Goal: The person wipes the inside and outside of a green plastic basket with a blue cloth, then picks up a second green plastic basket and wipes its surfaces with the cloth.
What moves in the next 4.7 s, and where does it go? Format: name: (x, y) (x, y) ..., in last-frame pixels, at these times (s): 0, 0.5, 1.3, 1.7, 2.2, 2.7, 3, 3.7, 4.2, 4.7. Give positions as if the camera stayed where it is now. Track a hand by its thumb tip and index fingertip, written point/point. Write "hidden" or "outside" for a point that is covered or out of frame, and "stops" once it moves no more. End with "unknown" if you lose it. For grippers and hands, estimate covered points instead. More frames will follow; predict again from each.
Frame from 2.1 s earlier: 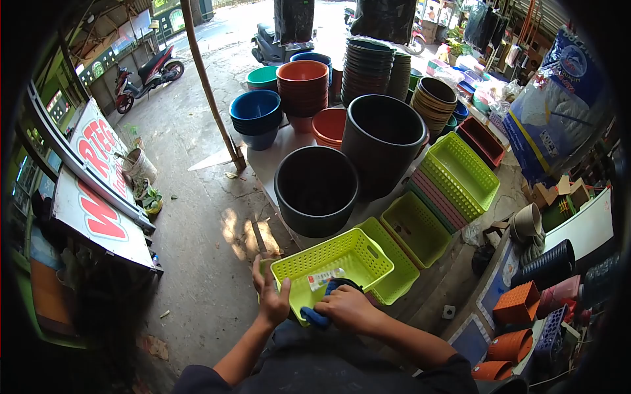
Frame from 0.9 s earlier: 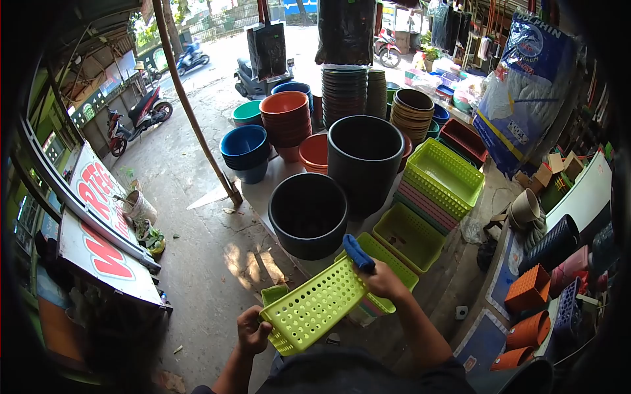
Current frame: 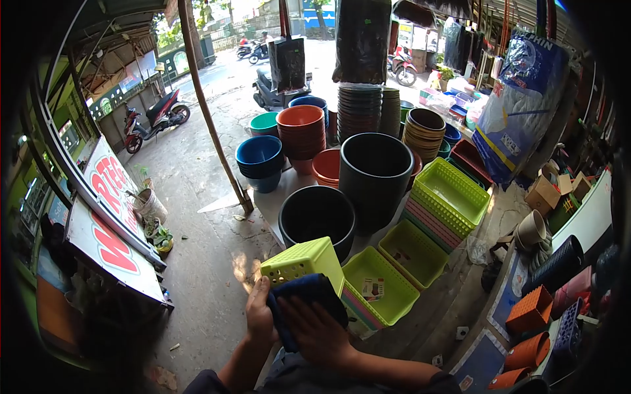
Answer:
green perforated plastic basket: (304, 271) (319, 257) (318, 316) (315, 313) (320, 302) (306, 307) (321, 329) (333, 315) (377, 286) (384, 278)
blue cloth: (308, 305) (324, 300) (371, 260) (355, 277) (316, 315) (386, 302) (369, 302) (387, 327) (417, 307) (417, 297)
left hand: (263, 278)/(282, 272) (265, 292)/(288, 282) (268, 305)/(284, 303) (259, 291)/(285, 293) (255, 293)/(280, 291) (236, 296)/(259, 297) (263, 308)/(264, 319) (288, 305)/(300, 289) (338, 269)/(345, 252) (353, 262)/(357, 248)
right hand: (299, 336)/(284, 310) (297, 336)/(302, 308) (370, 283)/(365, 273) (335, 302)/(346, 265) (316, 345)/(302, 321) (393, 295)/(389, 292) (371, 310)/(362, 315) (381, 336)/(384, 320) (410, 321)/(422, 305) (407, 310)/(423, 293)

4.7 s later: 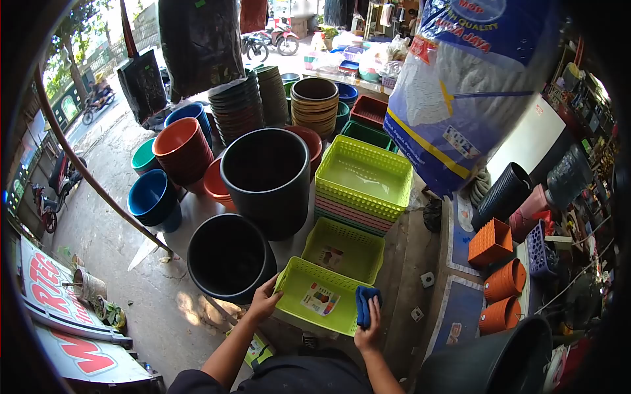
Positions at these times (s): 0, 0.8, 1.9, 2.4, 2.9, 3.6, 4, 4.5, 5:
green perforated plastic basket: (323, 296) (322, 301) (342, 285) stops
blue cloth: (367, 305) (362, 307) (248, 345) (244, 332) (242, 333) (234, 349) (257, 367) (337, 363) (289, 346)
green perforated plastic basket: (256, 350) (256, 350) (256, 350) (246, 346) (247, 347) (222, 358) (223, 368) (276, 357) (320, 345)
left hand: (283, 294)/(281, 275) (284, 294)/(280, 275) outside (256, 363)/(257, 370) (259, 362)/(259, 370) (215, 378)/(204, 373) (195, 381)/(197, 370) (234, 374)/(227, 348) (267, 375)/(241, 331)
right hand: (362, 321)/(371, 300) (358, 324)/(367, 300) (253, 346)/(248, 336) (243, 329)/(235, 321) (239, 330)/(234, 324) (237, 343)/(233, 333) (267, 364)/(265, 350) (345, 365)/(353, 340) (291, 374)/(263, 356)

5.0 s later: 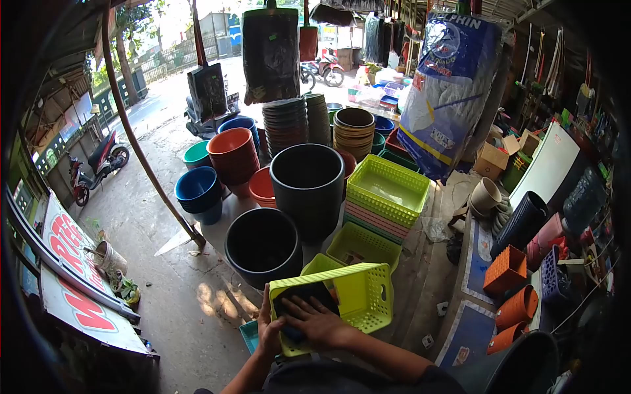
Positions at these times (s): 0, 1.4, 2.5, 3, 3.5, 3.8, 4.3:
blue cloth: (306, 307) (315, 308) (239, 313) (224, 302) (272, 294) (272, 319) (219, 343)
green perforated plastic basket: (333, 306) (280, 306) (249, 300) (241, 313) (223, 316) (219, 320) (230, 311)
left hand: (281, 322)/(268, 285) (236, 330)/(224, 290) (230, 321)/(211, 298) (203, 314)/(204, 298) (199, 320)/(191, 300) (201, 327)/(193, 303) (194, 320)/(196, 307)
right hand: (301, 335)/(281, 313) (317, 328)/(318, 298) (246, 289)/(231, 295) (233, 315)/(212, 304) (270, 317)/(266, 297) (261, 335)/(272, 324) (214, 363)/(206, 348)

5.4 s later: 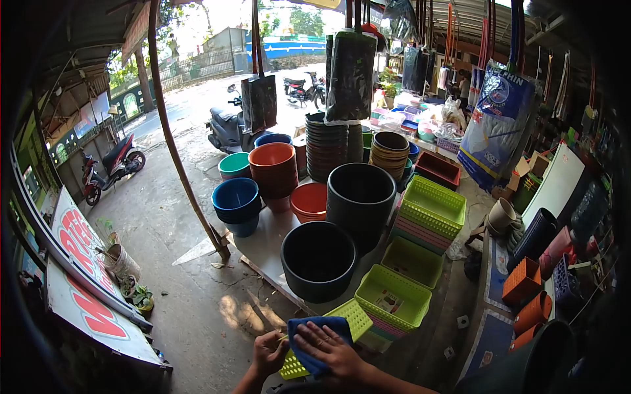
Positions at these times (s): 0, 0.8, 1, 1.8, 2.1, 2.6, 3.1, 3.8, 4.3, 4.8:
blue cloth: (320, 341) (360, 313) (323, 324) (290, 343) (292, 349) (355, 311) (350, 294) (282, 346) (372, 307) (343, 330)
green perforated plastic basket: (323, 338) (305, 341) (314, 337) (275, 313) (276, 314) (294, 317) (306, 344) (312, 313) (304, 316) (324, 291)
left hand: (289, 340)/(286, 346) (257, 332)/(263, 338) (270, 333)/(274, 338) (258, 330)/(260, 321) (239, 329)/(256, 320) (255, 341)/(273, 334) (253, 340)/(269, 338) (251, 323)/(275, 317) (244, 317)/(268, 311) (296, 317)/(312, 313)
right hand: (308, 374)/(299, 336) (340, 325)/(350, 298) (302, 346)/(304, 312) (280, 373)/(261, 351) (286, 379)/(272, 354) (328, 329)/(354, 299) (355, 294)/(346, 300) (289, 375)/(266, 354) (367, 320)/(370, 305) (314, 358)/(321, 325)

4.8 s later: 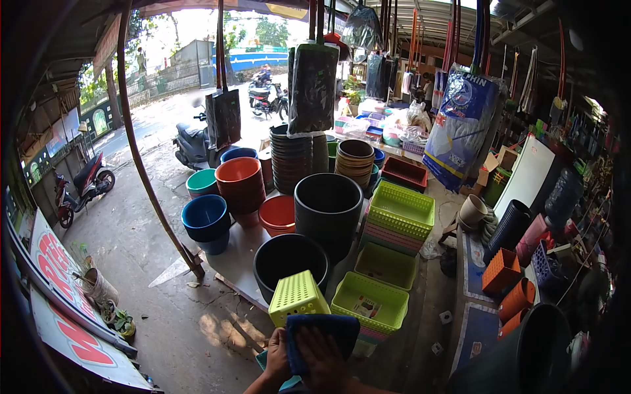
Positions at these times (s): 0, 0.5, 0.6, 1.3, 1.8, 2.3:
blue cloth: (322, 340) (332, 333) (336, 330) (393, 331) (424, 307) (416, 305)
green perforated plastic basket: (299, 303) (282, 335) (285, 336) (334, 326) (380, 292) (379, 290)
left hand: (275, 331)/(290, 326) (290, 337)/(296, 332) (262, 342)/(264, 336) (284, 338)/(284, 329) (339, 296)/(338, 285) (340, 287)/(337, 280)
right hand: (299, 369)/(300, 337) (323, 357)/(325, 329) (331, 351)/(337, 325) (384, 338)/(384, 330) (417, 313)/(427, 301) (412, 309)/(421, 300)

